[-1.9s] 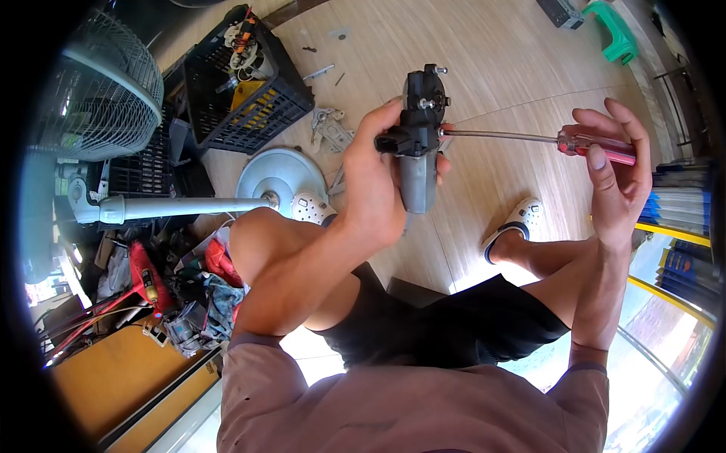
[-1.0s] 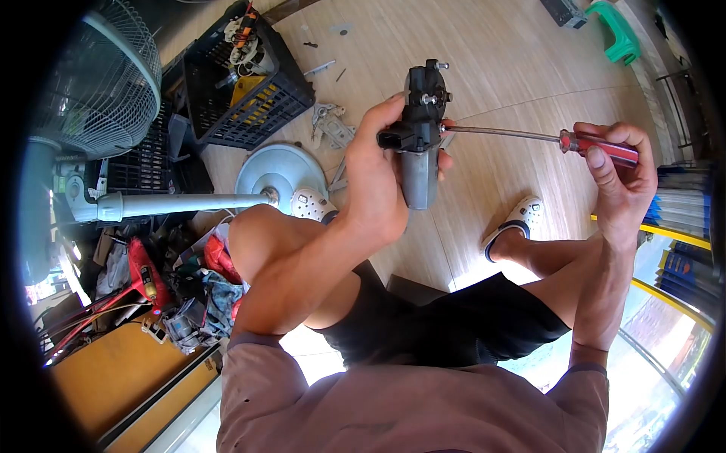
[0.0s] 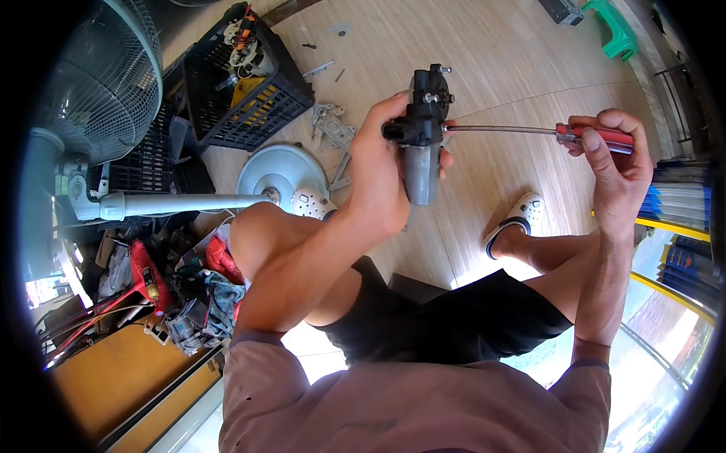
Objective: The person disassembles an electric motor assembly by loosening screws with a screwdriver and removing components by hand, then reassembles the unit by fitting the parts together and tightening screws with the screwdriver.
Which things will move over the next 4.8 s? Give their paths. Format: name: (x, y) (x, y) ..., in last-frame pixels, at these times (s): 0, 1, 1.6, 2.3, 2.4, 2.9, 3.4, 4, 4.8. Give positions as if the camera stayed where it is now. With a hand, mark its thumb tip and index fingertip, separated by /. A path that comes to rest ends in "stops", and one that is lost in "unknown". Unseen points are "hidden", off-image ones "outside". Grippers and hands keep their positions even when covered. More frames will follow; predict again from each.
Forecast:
black and silver electric motor: (423, 135) (426, 141) (426, 142) (425, 143) (425, 144) (425, 143) (424, 145) stops
red-handled screwdriver: (547, 131) (541, 134) (551, 120) (551, 118) (551, 118) (551, 118) (543, 116) stops
left hand: (396, 95)/(440, 111) (400, 99)/(444, 123) (405, 99)/(443, 123) (403, 100)/(442, 121) (403, 99)/(442, 121) (405, 100)/(440, 120) (409, 105)/(442, 124) (411, 112)/(445, 128) (411, 112)/(445, 130)
right hand: (589, 138)/(598, 116) (584, 133)/(588, 111) (605, 134)/(605, 109) unknown

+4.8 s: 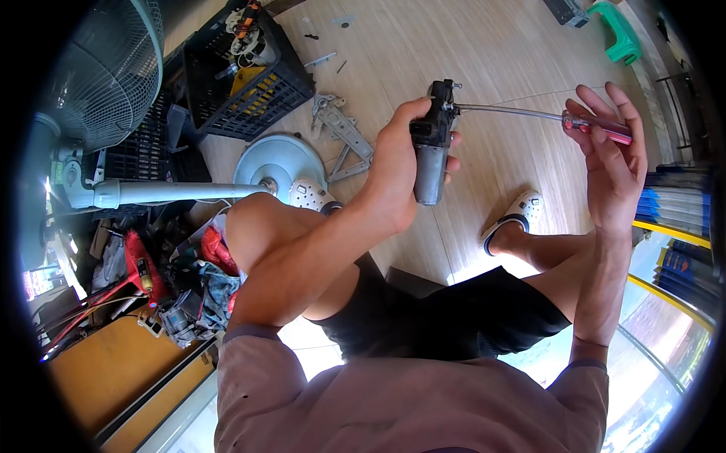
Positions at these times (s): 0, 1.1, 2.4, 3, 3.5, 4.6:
right hand: (609, 119)/(606, 82) (604, 127)/(601, 88) (594, 121)/(600, 88) (600, 120)/(604, 86) (596, 121)/(599, 87) (602, 124)/(603, 89)

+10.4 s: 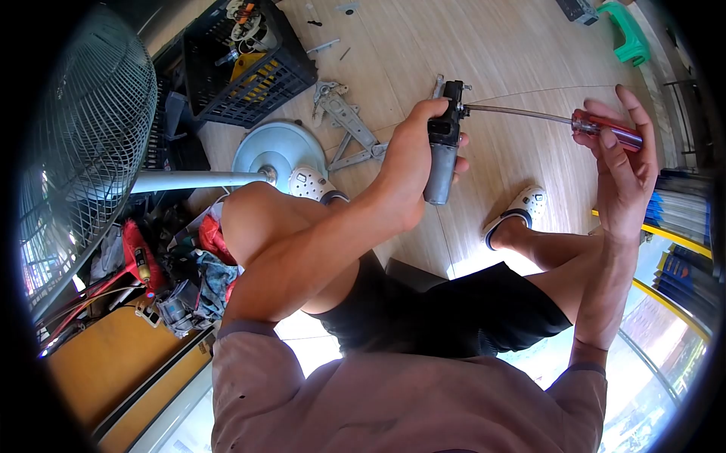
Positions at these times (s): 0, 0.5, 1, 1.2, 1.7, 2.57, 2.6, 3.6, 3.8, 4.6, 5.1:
black and silver electric motor: (445, 142) (444, 142) (443, 143) (445, 143) (445, 142) (445, 142) (444, 142) (439, 136) (441, 136) (443, 133) (440, 128)
left hand: (437, 102)/(459, 125) (439, 103)/(459, 127) (439, 103)/(459, 125) (439, 103)/(459, 126) (441, 104)/(461, 127) (442, 103)/(460, 123) (442, 103)/(460, 123) (439, 98)/(456, 119) (439, 97)/(457, 121) (434, 93)/(462, 113) (431, 88)/(464, 108)
right hand: (611, 128)/(614, 89) (609, 128)/(611, 91) (606, 124)/(610, 92) (608, 130)/(612, 91) (609, 128)/(612, 91) (611, 131)/(610, 100) (610, 132)/(610, 103) (604, 125)/(599, 110) (615, 132)/(612, 102) (608, 148)/(615, 124) (612, 157)/(621, 137)

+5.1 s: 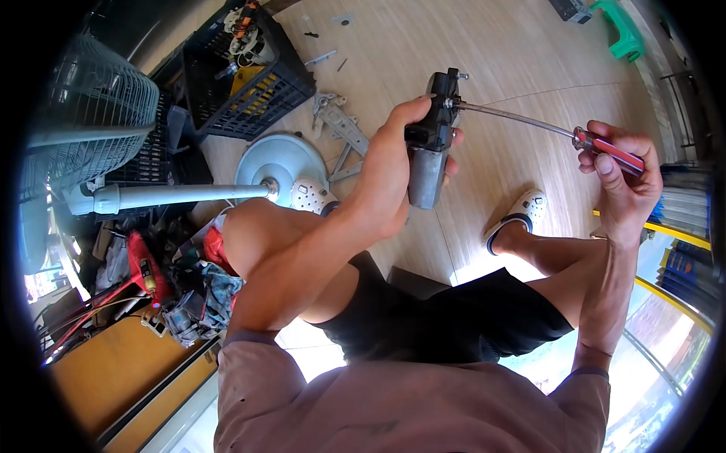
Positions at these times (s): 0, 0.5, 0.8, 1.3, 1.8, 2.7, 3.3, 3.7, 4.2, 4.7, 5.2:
black and silver electric motor: (431, 140) (433, 143) (439, 136) (446, 140) (446, 139) (442, 139) (441, 142) stops
red-handled screwdriver: (561, 130) (561, 133) (571, 124) (586, 111) (587, 112) (586, 111) (580, 108) (575, 108) stops
left hand: (421, 102)/(455, 119) (420, 103)/(453, 121) (419, 93)/(463, 111) (423, 92)/(468, 116) (423, 91)/(468, 112) (418, 94)/(468, 111) (424, 98)/(460, 114) (423, 103)/(459, 118) stops
right hand: (603, 161)/(612, 140) (604, 158)/(614, 136) (617, 145)/(624, 120) (631, 135)/(636, 111) (635, 140)/(639, 114) (634, 138)/(637, 112) (636, 128)/(637, 93) (627, 125)/(627, 89) (616, 126)/(615, 91) (617, 121)/(618, 91) (620, 122)/(623, 87)

